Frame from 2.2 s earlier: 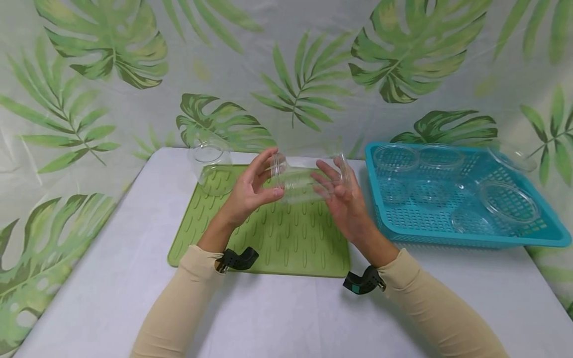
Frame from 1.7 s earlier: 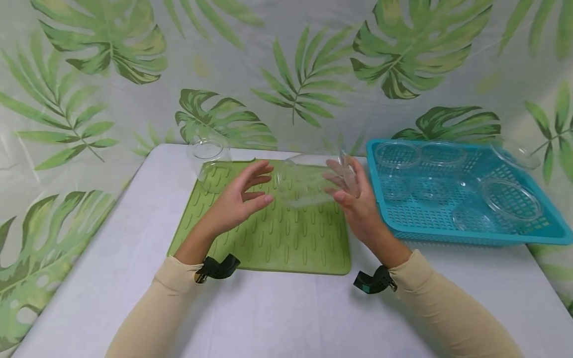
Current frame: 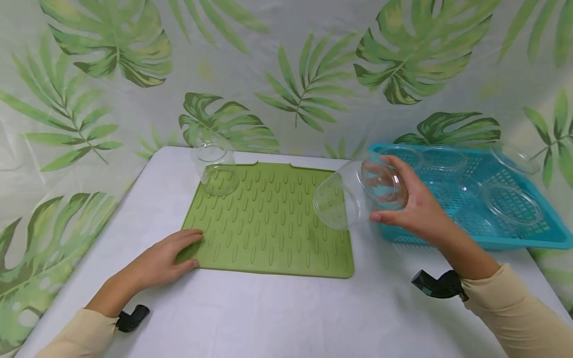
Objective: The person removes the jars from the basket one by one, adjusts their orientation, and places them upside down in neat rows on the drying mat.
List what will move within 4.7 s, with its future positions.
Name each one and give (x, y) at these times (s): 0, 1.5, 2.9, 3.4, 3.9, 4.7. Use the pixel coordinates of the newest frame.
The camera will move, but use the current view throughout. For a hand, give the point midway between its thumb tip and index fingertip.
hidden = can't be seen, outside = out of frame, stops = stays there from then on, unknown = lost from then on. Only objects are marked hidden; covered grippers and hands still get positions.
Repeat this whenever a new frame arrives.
clear plastic jar: (358, 192) (333, 174) (285, 173) (275, 173) (273, 172) (270, 171)
right hand: (374, 184) (344, 163) (291, 159) (282, 159) (280, 158) (277, 158)

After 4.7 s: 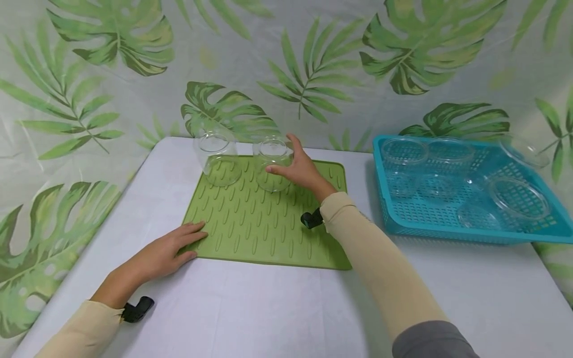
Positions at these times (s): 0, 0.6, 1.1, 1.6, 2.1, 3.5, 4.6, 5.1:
right hand: (280, 150) (282, 151) (290, 151) (305, 148) (329, 142) (423, 140) unknown

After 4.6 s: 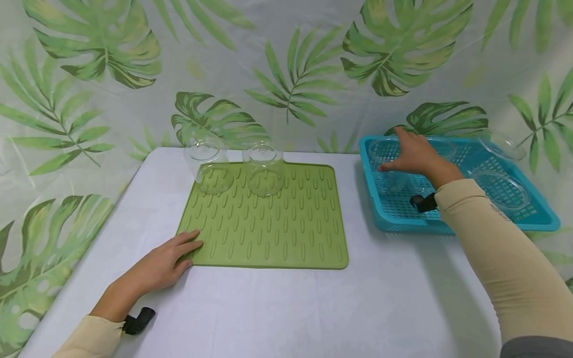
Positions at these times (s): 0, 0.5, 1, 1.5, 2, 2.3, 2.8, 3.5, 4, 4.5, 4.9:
clear plastic jar: (389, 167) (390, 167) (394, 156) (399, 150) (408, 142) (407, 139) (398, 138) (366, 157) (348, 170) (338, 178) (331, 176)
left hand: (203, 250) (203, 251) (202, 251) (202, 251) (202, 249) (202, 250) (203, 249) (205, 248) (205, 248) (204, 247) (206, 219)

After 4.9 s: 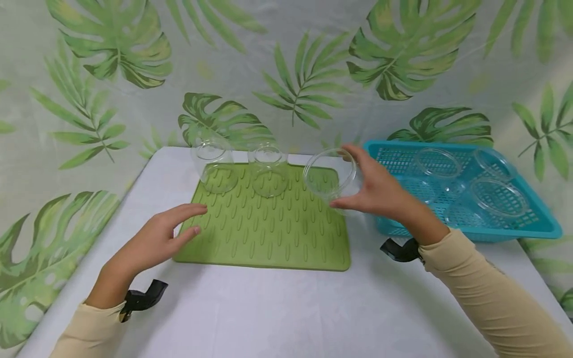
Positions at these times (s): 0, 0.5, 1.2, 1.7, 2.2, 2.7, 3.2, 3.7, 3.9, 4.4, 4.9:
clear plastic jar: (334, 179) (321, 182) (298, 193) (295, 201) (293, 202) (296, 213) (296, 213) (308, 198) (309, 191) (306, 194) (317, 197)
left hand: (210, 218) (233, 187) (290, 190) (296, 197) (293, 198) (283, 209) (278, 208) (281, 192) (282, 187) (278, 191) (268, 212)
right hand: (338, 175) (326, 179) (301, 194) (295, 201) (296, 202) (312, 214) (316, 213) (330, 192) (337, 189) (334, 190) (347, 189)

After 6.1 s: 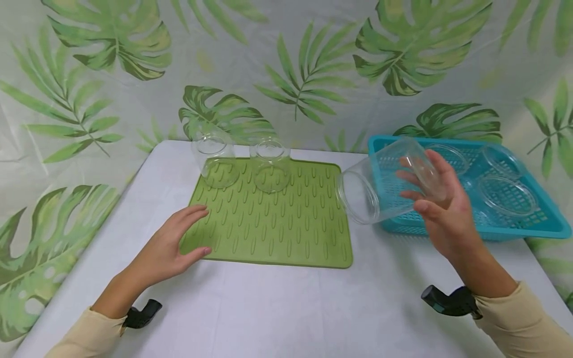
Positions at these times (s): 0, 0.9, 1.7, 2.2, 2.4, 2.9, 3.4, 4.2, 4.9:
clear plastic jar: (392, 181) (378, 176) (358, 164) (338, 161) (332, 163) (329, 166) (323, 167) stops
right hand: (421, 173) (400, 163) (372, 149) (352, 147) (345, 150) (341, 151) (335, 152) unknown

